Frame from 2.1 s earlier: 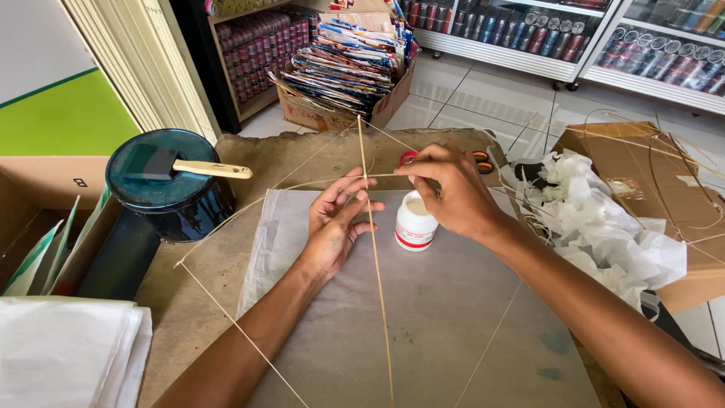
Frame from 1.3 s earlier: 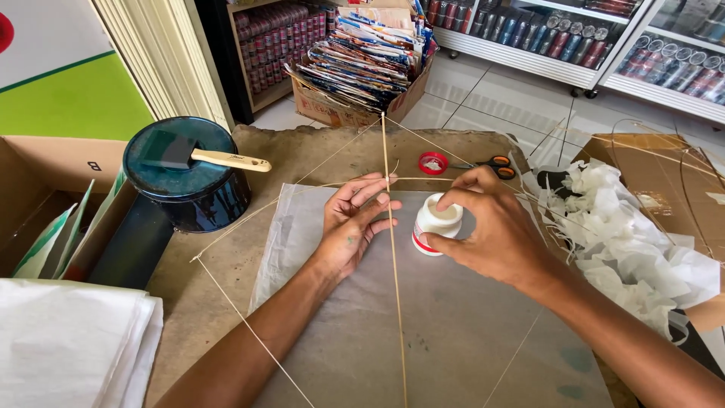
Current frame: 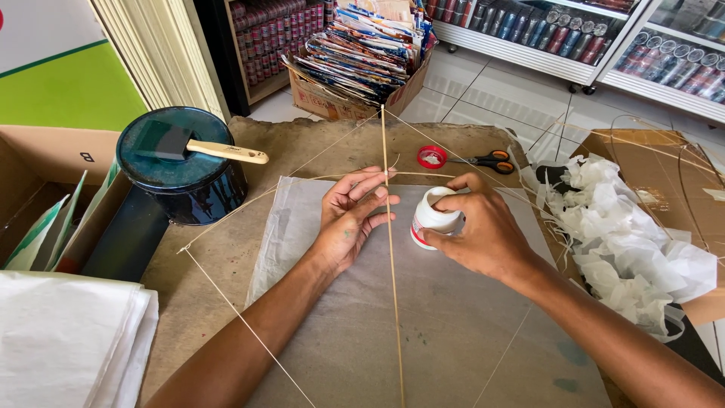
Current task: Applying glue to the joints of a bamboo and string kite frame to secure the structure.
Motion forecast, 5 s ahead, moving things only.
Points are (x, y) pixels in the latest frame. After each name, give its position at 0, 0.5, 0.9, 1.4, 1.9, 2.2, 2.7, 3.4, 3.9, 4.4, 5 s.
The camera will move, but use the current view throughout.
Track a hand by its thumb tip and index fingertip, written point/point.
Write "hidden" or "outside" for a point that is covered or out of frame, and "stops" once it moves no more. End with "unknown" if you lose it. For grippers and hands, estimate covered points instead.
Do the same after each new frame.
right hand: (427, 238)/(433, 214) (426, 237)/(432, 215) (438, 237)/(446, 199) (408, 158)/(401, 134) (417, 132)/(392, 110) (405, 134)/(389, 112) (408, 130)/(387, 117) (416, 129)/(390, 114) (418, 139)/(391, 117) stops

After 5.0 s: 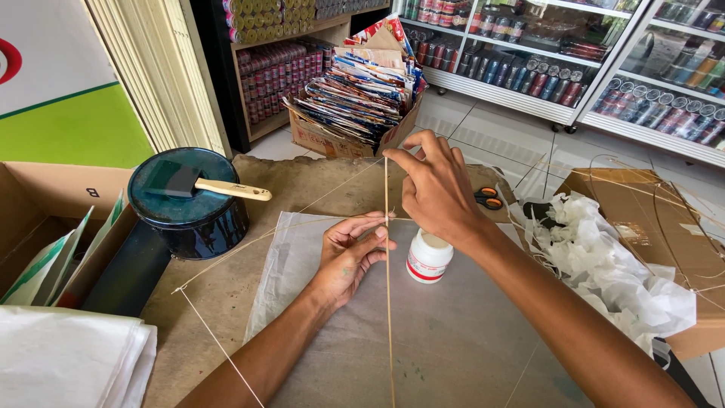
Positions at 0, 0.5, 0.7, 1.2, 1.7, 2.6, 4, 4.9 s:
right hand: (416, 181)/(390, 159) (421, 198)/(390, 188) (419, 199)/(392, 186) (421, 201)/(393, 187) (422, 210)/(398, 201) (421, 206)/(390, 198) (421, 272)/(428, 248) (386, 245)/(391, 210)

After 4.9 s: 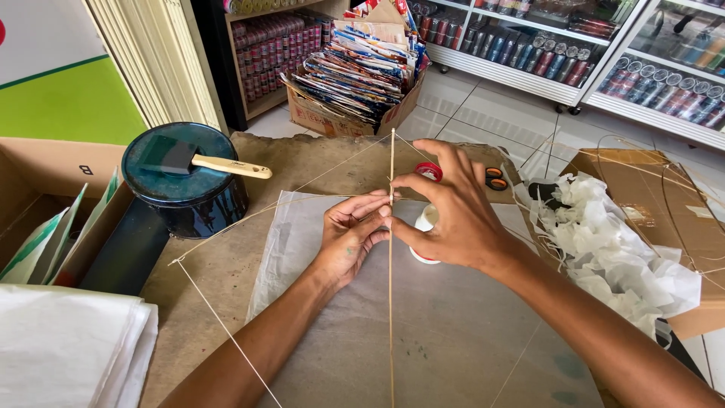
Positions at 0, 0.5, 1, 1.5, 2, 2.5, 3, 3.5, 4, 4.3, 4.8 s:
right hand: (391, 225)/(397, 189) (398, 240)/(396, 214) (400, 232)/(394, 204) (401, 192)/(397, 157) (415, 235)/(394, 211) (421, 234)/(396, 205) (418, 219)/(402, 190) (415, 225)/(398, 200) (409, 235)/(395, 206) (392, 236)/(395, 206) (384, 242)/(392, 207)

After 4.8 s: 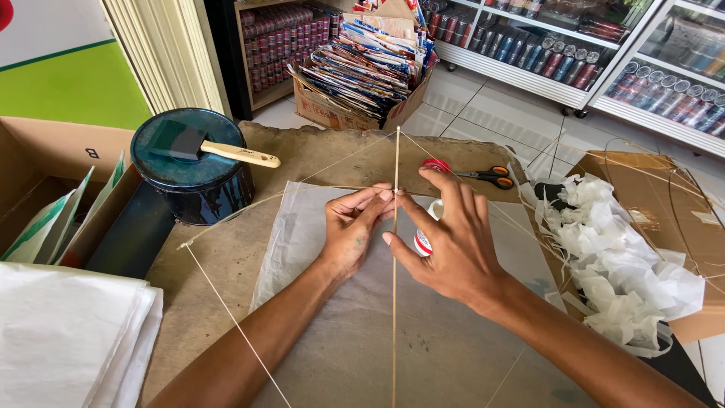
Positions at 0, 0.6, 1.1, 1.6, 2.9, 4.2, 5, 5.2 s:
right hand: (392, 235)/(402, 201) (392, 255)/(401, 223) (409, 236)/(401, 211) (419, 247)/(403, 230) (439, 250)/(433, 230) (436, 245)/(439, 221) (420, 276)/(408, 252) (415, 274)/(402, 253)

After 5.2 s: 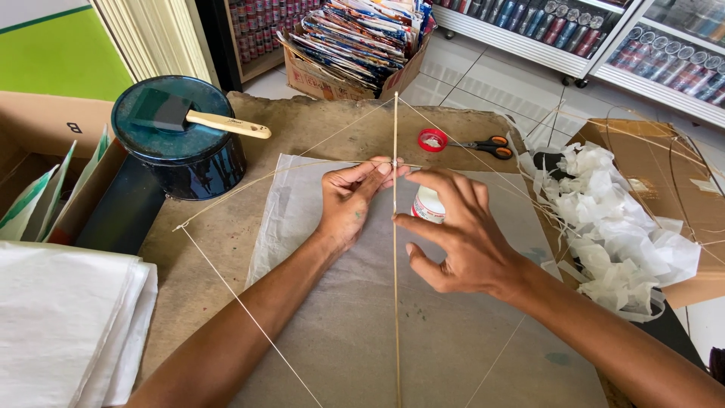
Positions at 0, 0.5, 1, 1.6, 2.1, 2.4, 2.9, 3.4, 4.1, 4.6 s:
right hand: (411, 245)/(398, 224) (415, 271)/(391, 255) (419, 196)/(400, 168) (427, 252)/(394, 236) (428, 269)/(389, 258) (434, 239)/(396, 225) (439, 258)/(398, 248) (428, 223)/(394, 199) (429, 258)/(394, 244) (406, 311)/(420, 264)

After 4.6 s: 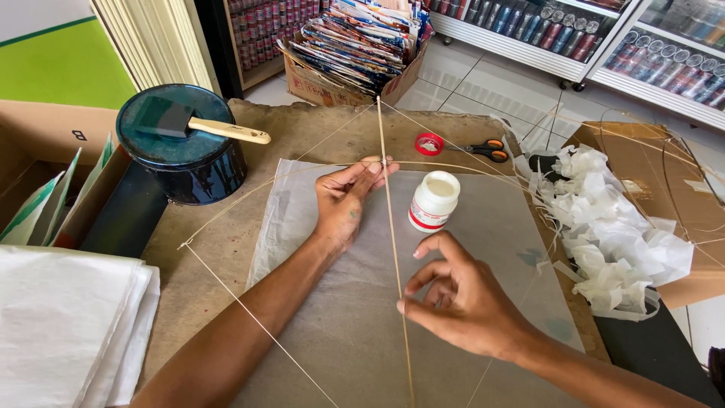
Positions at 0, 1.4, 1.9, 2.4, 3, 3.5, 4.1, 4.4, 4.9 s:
bamboo and string kite frame: (392, 230) (401, 152) stops
left hand: (378, 167)/(387, 164) (394, 188)/(398, 178) (398, 194)/(401, 183) (396, 196)/(400, 178) (396, 193)/(400, 172) stops
right hand: (400, 311)/(413, 265) (406, 217)/(418, 188) (405, 222)/(417, 195) (402, 221)/(415, 193) (407, 234)/(422, 202) (427, 211)/(442, 190) (423, 212)/(436, 194) (425, 210)/(439, 186) (426, 210)/(407, 181)

